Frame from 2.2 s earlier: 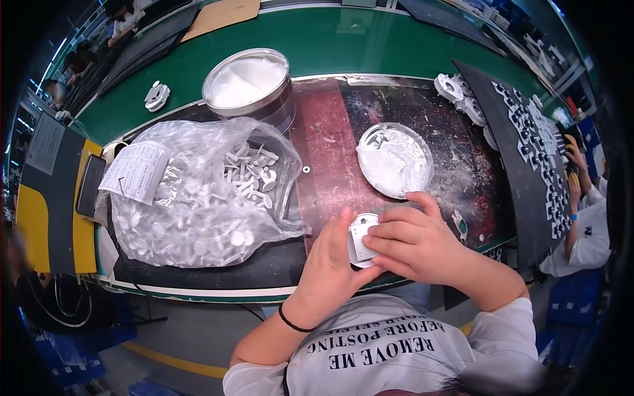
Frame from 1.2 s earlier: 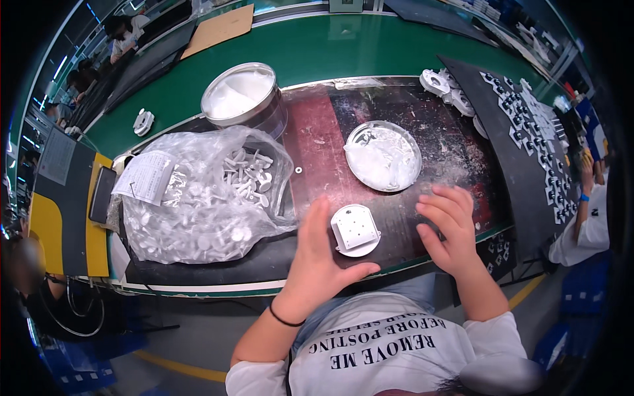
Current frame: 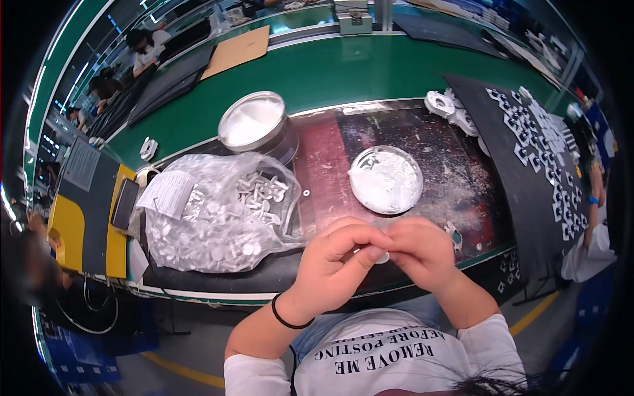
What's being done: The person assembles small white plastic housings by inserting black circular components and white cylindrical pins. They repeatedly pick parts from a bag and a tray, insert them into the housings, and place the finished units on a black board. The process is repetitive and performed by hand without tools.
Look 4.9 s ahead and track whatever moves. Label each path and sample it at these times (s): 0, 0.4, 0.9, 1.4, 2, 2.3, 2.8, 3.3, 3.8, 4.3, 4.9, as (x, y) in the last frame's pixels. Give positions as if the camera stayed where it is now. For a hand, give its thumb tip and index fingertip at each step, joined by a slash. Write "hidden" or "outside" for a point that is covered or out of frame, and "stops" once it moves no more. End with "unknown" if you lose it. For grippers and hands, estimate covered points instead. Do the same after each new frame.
white housing with square circuit board: (354, 249) (354, 249) (354, 249) (354, 249) (354, 249) (354, 249) (361, 253) (364, 253) (356, 239) (301, 102) (269, 102)
white pin with round head: (381, 256) (405, 235) (421, 186) (418, 190) (422, 191) (388, 234) (375, 227) (373, 231) (349, 218) (292, 95) (263, 95)
left hand: (377, 249)/(383, 241) (341, 247)/(338, 220) (303, 248)/(282, 218) unknown
right hand: (382, 263)/(381, 245) (403, 237)/(406, 227) (430, 190)/(430, 183) (429, 196)/(425, 187) (430, 199)/(430, 191) (387, 236)/(386, 224) (359, 235)/(356, 224) (380, 238)/(368, 223) (449, 244)/(443, 237) (434, 255)/(430, 249) (469, 296)/(467, 290)

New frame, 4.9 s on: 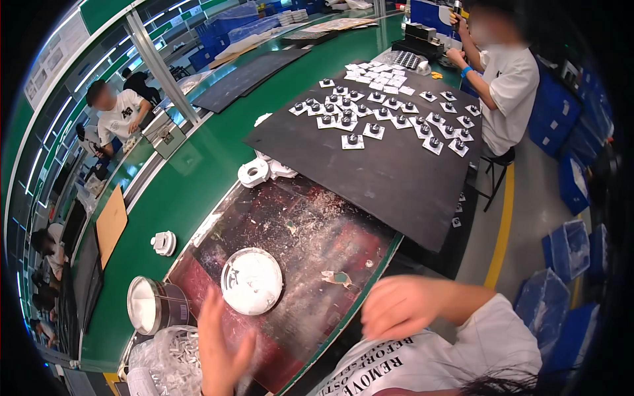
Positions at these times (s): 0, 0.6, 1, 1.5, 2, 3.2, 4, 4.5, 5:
white round plastic housing: (263, 120) (263, 120) (263, 120) (263, 120) (222, 161) (245, 360) (261, 358) stops
left hand: (245, 327)/(215, 292) (259, 378)/(235, 362) outside/(190, 387) (228, 376)/(207, 340) (264, 359)/(246, 334) (284, 365)/(223, 355) (221, 352)/(196, 342) (199, 354)/(195, 355) (204, 358)/(199, 356)
right hand: (380, 325)/(371, 325) (322, 143)/(345, 150) outside (227, 361)/(229, 349) (226, 170)/(224, 153) (233, 325)/(237, 339) (297, 326)/(276, 286) (315, 326)/(295, 310) (333, 311)/(319, 297)

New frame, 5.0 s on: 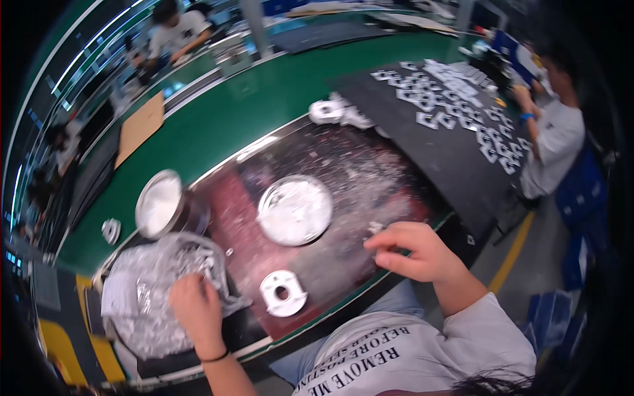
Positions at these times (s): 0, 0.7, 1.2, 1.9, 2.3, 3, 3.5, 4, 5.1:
white circuit board with black knob: (427, 120) (423, 118) (404, 134) (266, 305) (278, 284) (280, 291) (280, 291) (279, 291) (287, 286)
left hand: (205, 283)/(200, 280) (206, 284)/(199, 279) (215, 283)/(208, 276) (273, 314)/(264, 320) (298, 320)/(238, 279) (308, 307)/(241, 268) (306, 306)/(248, 271) (307, 307)/(249, 273) (232, 285)/(215, 267)
right hand: (382, 257)/(371, 240) (430, 132)/(426, 102) (420, 147)/(407, 102) (277, 328)/(238, 271) (295, 296)/(261, 264) (302, 305)/(284, 293) (301, 305)/(285, 293) (298, 307)/(287, 295) (344, 292)/(335, 283)

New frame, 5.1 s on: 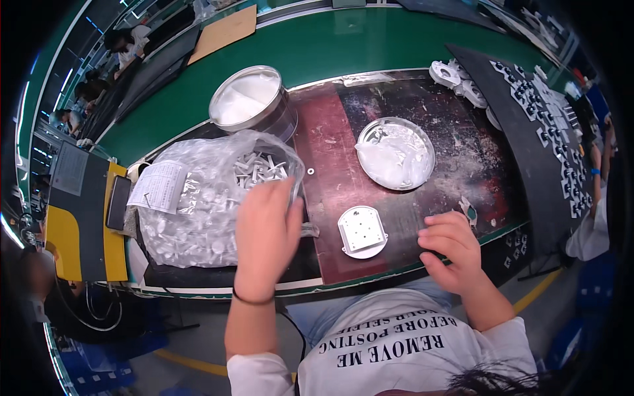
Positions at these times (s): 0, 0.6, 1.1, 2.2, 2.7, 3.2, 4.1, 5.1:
white round plastic housing: (363, 232) (363, 232) (363, 232) (361, 233) (364, 232) (376, 245) (377, 249) (398, 228)
white circuit board with black knob: (363, 230) (363, 230) (363, 230) (361, 231) (364, 231) (377, 244) (379, 249) (399, 229)
white pin with round head: hidden hidden (361, 186) (426, 171) (429, 178) (386, 217) (391, 224) (400, 211)
left hand: (299, 209)/(288, 183) (281, 166)/(271, 161) (356, 193)/(349, 191) (359, 264)/(350, 188) (362, 264)/(352, 188) (366, 270)/(365, 193) (369, 276)/(369, 200) (383, 257)/(389, 176)
right hand: (421, 256)/(421, 243) (436, 250)/(436, 245) (394, 225)/(395, 205) (435, 179)/(433, 172) (437, 184)/(435, 180) (391, 220)/(380, 211) (388, 231)/(379, 222) (451, 240)/(444, 216)

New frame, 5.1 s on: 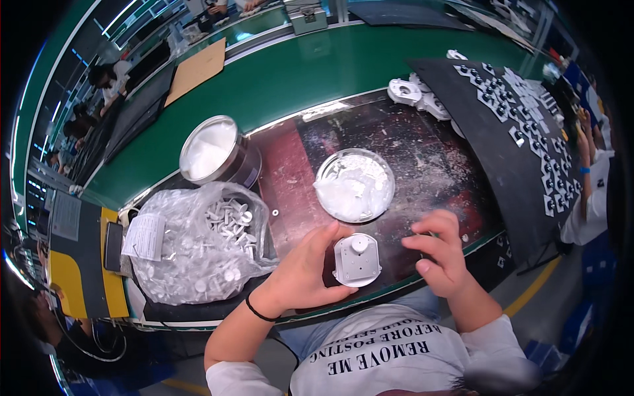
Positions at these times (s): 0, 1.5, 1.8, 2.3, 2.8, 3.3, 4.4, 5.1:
white round plastic housing: (357, 260) (369, 262) (372, 264) (375, 268) (375, 267) (374, 265) (280, 98) (248, 113)
white circuit board with black knob: (359, 261) (372, 264) (374, 266) (378, 273) (378, 272) (376, 269) (279, 95) (246, 110)
white pin with round head: (359, 244) (371, 243) (372, 246) (382, 254) (381, 253) (376, 253) (269, 92) (237, 106)
white round plastic housing: (456, 54) (456, 54) (456, 54) (456, 54) (456, 54) (456, 54) (456, 54) (361, 56)
left hand: (351, 285)/(338, 216) (366, 286)/(365, 230) (366, 287)/(367, 236) (367, 294)/(374, 260) (367, 291)/(374, 259) (366, 289)/(370, 252) (299, 101)/(260, 78) (346, 88)/(341, 74)
right hand: (415, 266)/(405, 243) (399, 265)/(383, 244) (401, 249)/(389, 220) (379, 263)/(369, 237) (378, 259)/(367, 236) (392, 248)/(370, 232) (426, 252)/(428, 237) (433, 252)/(432, 242)

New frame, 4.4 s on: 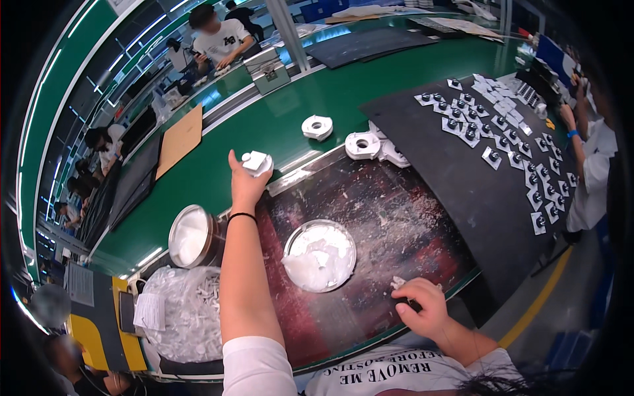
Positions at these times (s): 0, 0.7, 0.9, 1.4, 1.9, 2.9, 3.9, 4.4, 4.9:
white round plastic housing: (257, 164) (230, 182) stops
white circuit board with black knob: (256, 160) (228, 179) (228, 179) (228, 179) (228, 179) hidden hidden hidden hidden
white pin with round head: (247, 157) (220, 175) (220, 175) (220, 175) (220, 175) hidden hidden hidden hidden
white round plastic housing: (317, 127) (301, 130) (302, 135) (330, 333) (299, 338) (312, 334) stops
left hand: (269, 171)/(230, 153) (312, 148)/(306, 133) (305, 153)/(303, 136) (328, 354)/(346, 341) (310, 354)/(284, 322) (293, 345)/(279, 332) (246, 304)/(235, 297) (248, 307)/(235, 301) (234, 306)/(225, 294)
right hand: (397, 307)/(397, 293) (403, 307)/(401, 298) (402, 306)/(400, 299) (406, 299)/(404, 295) (407, 295)/(404, 292) (410, 295)/(407, 291) (360, 337)/(353, 321) (367, 343)/(360, 331) (398, 349)/(393, 338)

